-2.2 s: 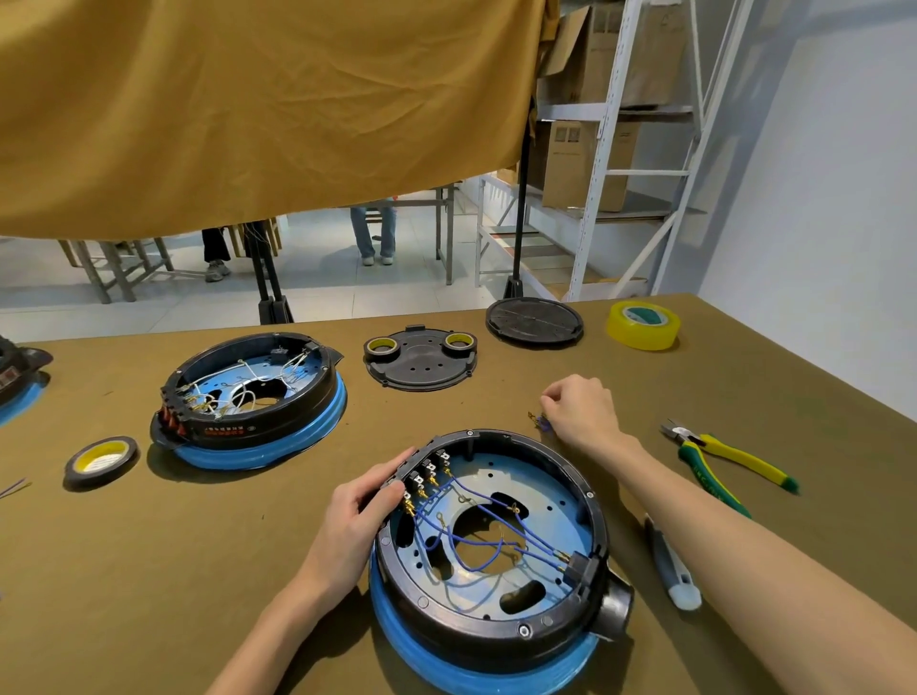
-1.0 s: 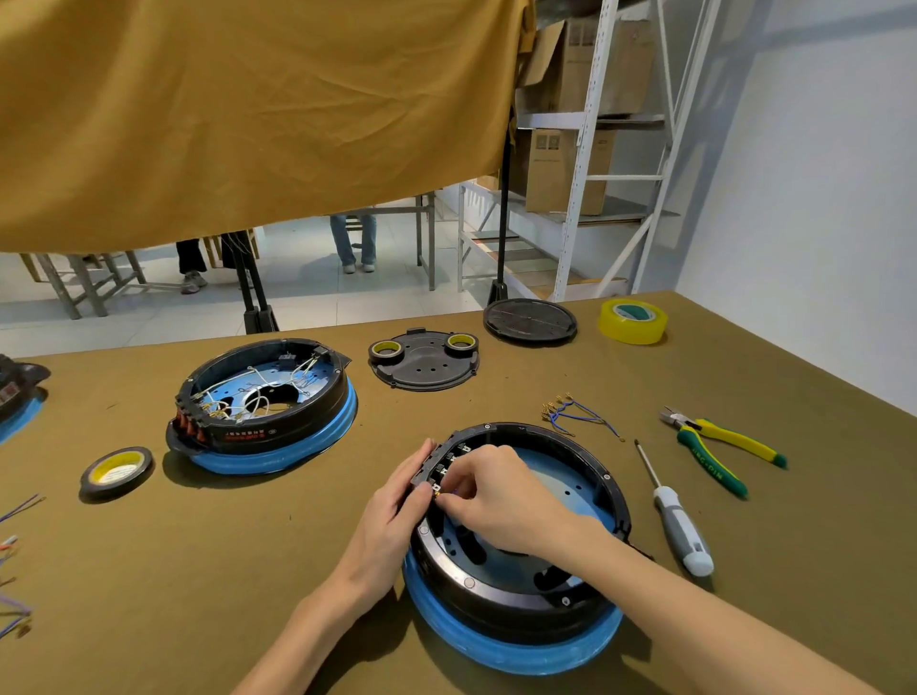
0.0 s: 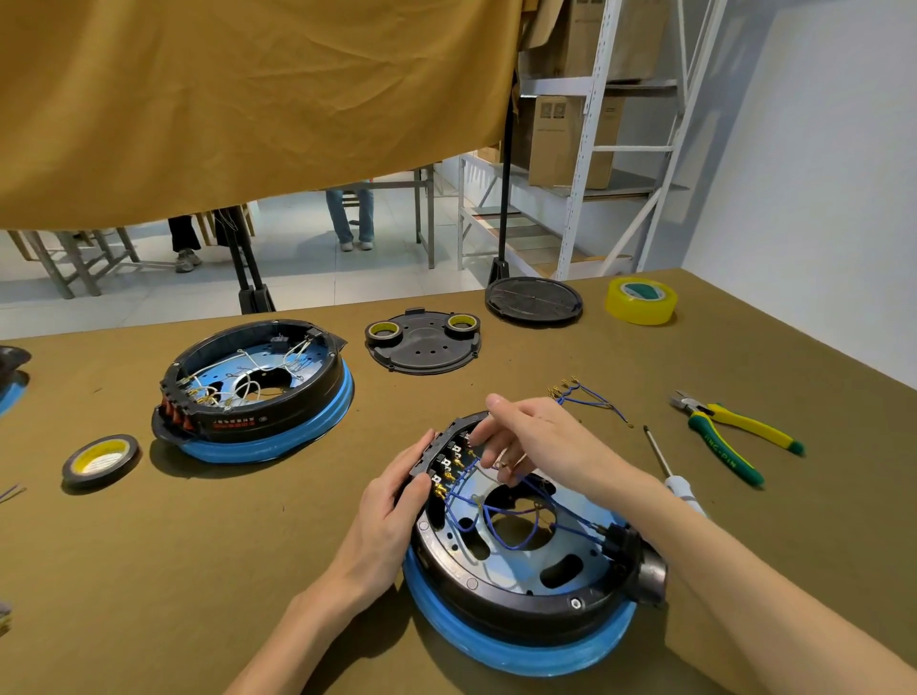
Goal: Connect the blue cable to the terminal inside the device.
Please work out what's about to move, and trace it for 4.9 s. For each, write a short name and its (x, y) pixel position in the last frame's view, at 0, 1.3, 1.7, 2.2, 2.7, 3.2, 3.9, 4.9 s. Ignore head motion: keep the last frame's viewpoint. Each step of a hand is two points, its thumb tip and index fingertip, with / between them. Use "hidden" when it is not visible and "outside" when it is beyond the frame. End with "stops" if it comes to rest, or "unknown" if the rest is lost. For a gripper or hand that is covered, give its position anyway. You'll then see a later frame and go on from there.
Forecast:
right hand: (488, 391)/(472, 446) (433, 484)/(449, 496) (437, 483)/(461, 505) (444, 482)/(478, 508) (443, 482)/(476, 513) (449, 482)/(479, 513) (491, 360)/(471, 379) (540, 379)/(529, 383)

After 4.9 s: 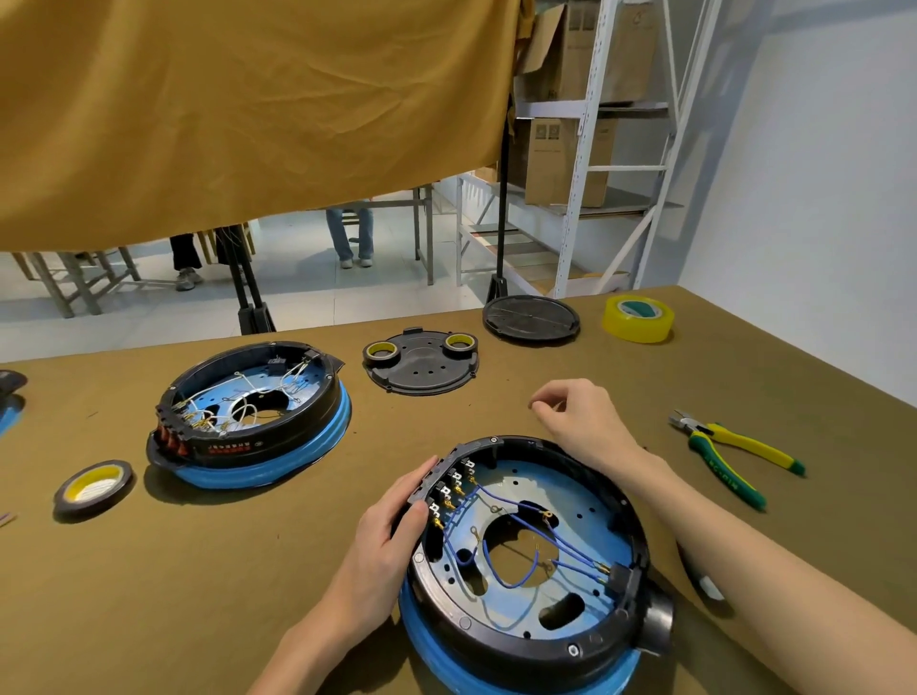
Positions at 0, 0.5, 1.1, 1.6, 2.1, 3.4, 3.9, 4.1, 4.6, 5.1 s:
left hand: (433, 492)/(436, 452) (445, 492)/(458, 444) (428, 478)/(443, 447) (436, 480)/(449, 449) stops
right hand: (539, 401)/(528, 404) (469, 484)/(479, 487) (427, 526)/(443, 522) (463, 485)/(463, 508) (499, 432)/(489, 457) (473, 480)/(482, 496) (475, 483)/(482, 497) (477, 483)/(483, 496) (478, 485)/(484, 498) (481, 484)/(489, 501)

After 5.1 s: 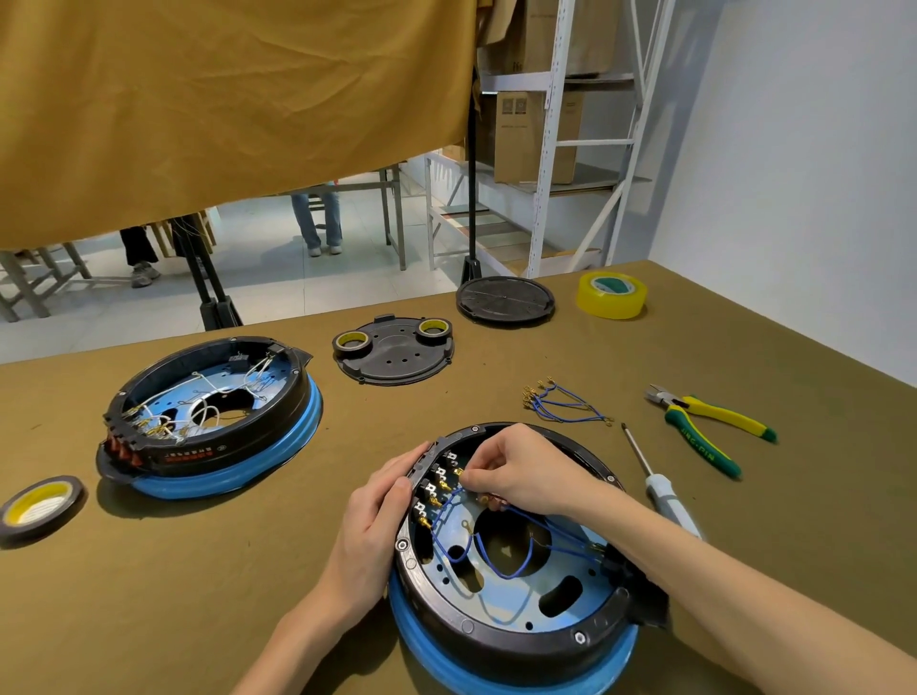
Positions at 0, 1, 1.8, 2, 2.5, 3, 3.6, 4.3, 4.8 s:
long blue cable with several brass connectors: (471, 536) (470, 541) (474, 540) (476, 543) (479, 542) (477, 544) (469, 551) (447, 560) hidden
right hand: (461, 474)/(469, 491) (438, 482)/(453, 495) (440, 487)/(451, 498) (443, 486)/(452, 498) (446, 484)/(459, 500) (452, 486)/(466, 500) (430, 501)/(446, 505) (421, 508)/(449, 525) (423, 512)/(450, 530)

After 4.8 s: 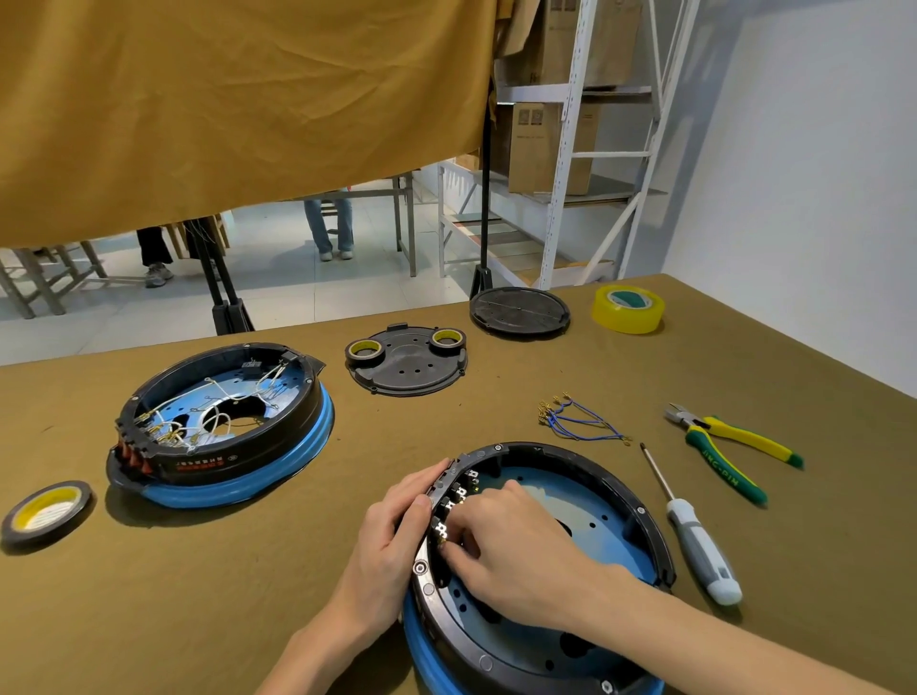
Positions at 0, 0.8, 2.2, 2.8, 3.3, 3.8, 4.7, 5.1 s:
round black and blue device housing: (540, 577) (541, 580) (536, 604) (526, 571) (520, 567) (519, 568) (515, 572) (520, 580)
long blue cable with several brass connectors: hidden hidden (499, 552) (438, 506) (439, 504) (438, 505) (440, 493) (472, 599)
left hand: (433, 490)/(448, 456) (432, 495)/(447, 460) (444, 481)/(452, 462) (603, 569)/(607, 556) (589, 552)/(586, 553) (587, 555)/(582, 553) (585, 588)/(571, 565) (454, 482)/(460, 470)
right hand: (438, 533)/(465, 553) (439, 539)/(466, 555) (524, 428)/(521, 430) (556, 428)/(587, 473) (548, 423)/(581, 465) (547, 424)/(578, 470) (549, 429)/(556, 458) (470, 481)/(469, 480)

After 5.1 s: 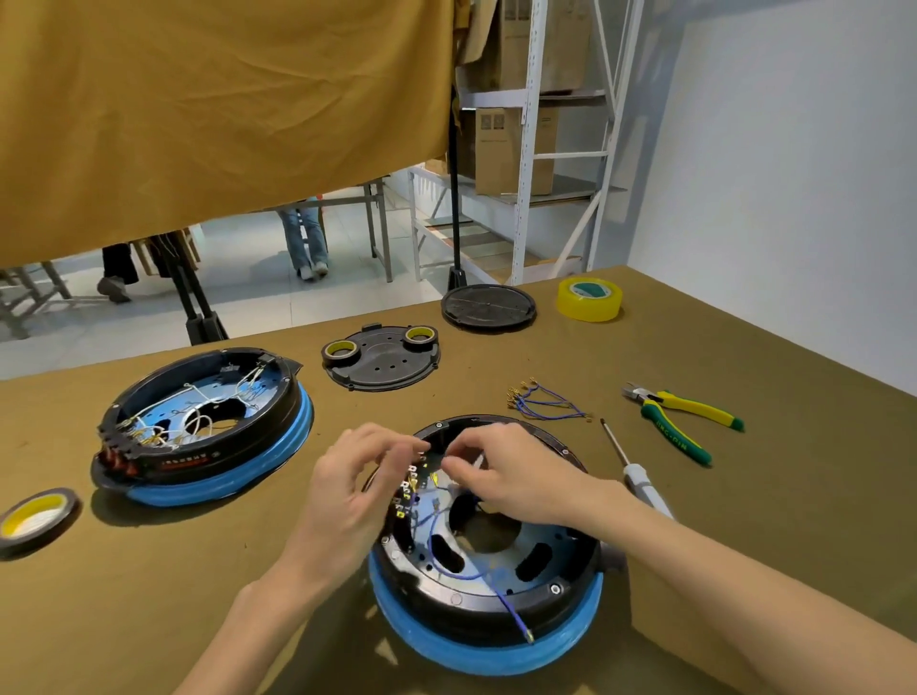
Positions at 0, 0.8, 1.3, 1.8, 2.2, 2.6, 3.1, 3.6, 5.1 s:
long blue cable with several brass connectors: (441, 552) (442, 542) (449, 529) (439, 559) (437, 558) (428, 502) (429, 366) (521, 385) (536, 380)
left hand: (420, 449)/(429, 444) (406, 468)/(415, 449) (433, 489)/(431, 468) (432, 490)/(434, 469) (433, 490)/(437, 478) (409, 426)/(430, 446) (376, 384)/(405, 388) (401, 441)/(420, 431) (549, 499)/(540, 494)
right hand: (441, 457)/(442, 458) (445, 486)/(486, 499) (451, 495)/(463, 494) (472, 502)/(469, 498) (480, 485)/(471, 485) (461, 403)/(468, 385) (485, 353)/(467, 390) (558, 377)/(551, 390) (498, 399)/(504, 431)

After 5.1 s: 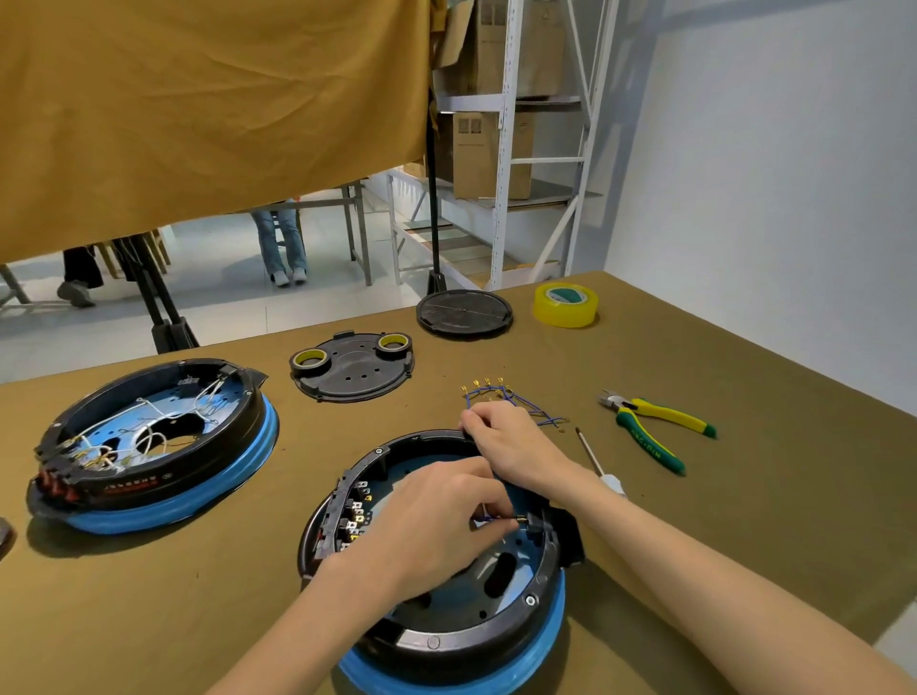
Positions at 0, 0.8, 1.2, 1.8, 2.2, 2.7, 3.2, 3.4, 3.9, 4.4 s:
short blue wire: (497, 519) (504, 517) (473, 464) (456, 404) (499, 412) (516, 408) stops
short blue wire: (497, 521) (497, 521) (497, 521) (497, 521) (507, 518) (501, 517) (500, 515) (499, 515) (497, 515) (481, 481)
left hand: (519, 516)/(511, 511) (515, 516)/(513, 518) (487, 464)/(493, 454) (428, 418)/(435, 408) (507, 502)/(510, 503) (520, 511)/(525, 510) (520, 509)/(521, 512) (519, 508)/(519, 511) (519, 510)/(519, 511) (500, 482)/(506, 478)
right hand: (469, 410)/(475, 443) (467, 413)/(489, 447) (486, 399)/(473, 427) (458, 417)/(451, 411) (500, 416)/(502, 417) (493, 423)/(503, 461) (497, 422)/(515, 458) (495, 423)/(513, 458) (493, 423)/(510, 461) (494, 422)/(504, 463)

